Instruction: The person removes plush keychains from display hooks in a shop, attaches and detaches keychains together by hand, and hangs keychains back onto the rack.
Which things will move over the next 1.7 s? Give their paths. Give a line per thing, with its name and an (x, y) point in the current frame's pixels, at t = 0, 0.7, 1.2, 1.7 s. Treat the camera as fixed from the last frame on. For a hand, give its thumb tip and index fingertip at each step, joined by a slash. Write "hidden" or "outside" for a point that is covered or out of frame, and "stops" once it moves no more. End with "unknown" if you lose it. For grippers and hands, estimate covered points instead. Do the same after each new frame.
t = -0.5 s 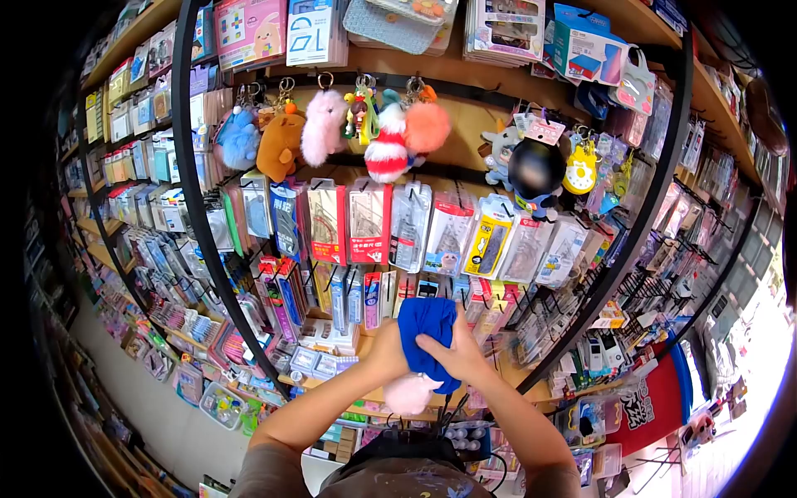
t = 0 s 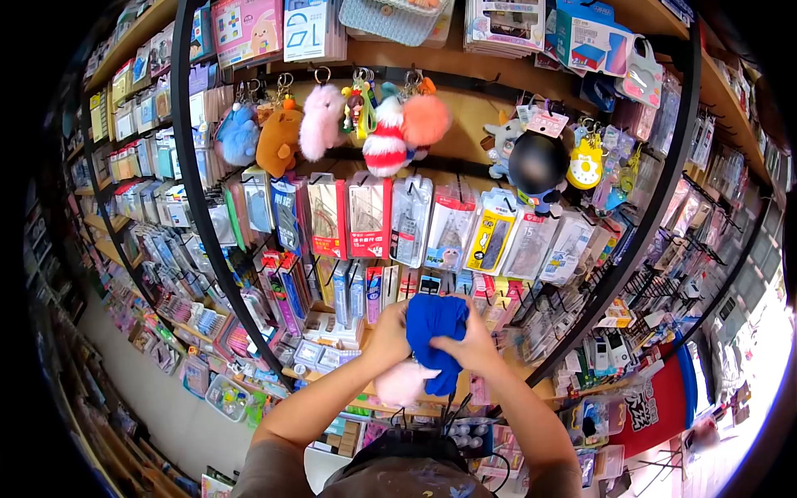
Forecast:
dark blue cloth: (436, 336) (441, 357) (427, 369) (427, 369)
keychain bunch with pink plush bunny: (402, 382) (401, 364) (366, 402) (300, 424)
left hand: (434, 320)/(422, 325) (397, 313)/(395, 317) (351, 359)/(350, 361) (280, 394)/(280, 396)
right hand: (437, 328)/(450, 297) (448, 340)/(449, 339) (485, 179)/(488, 165) (485, 74)/(486, 77)

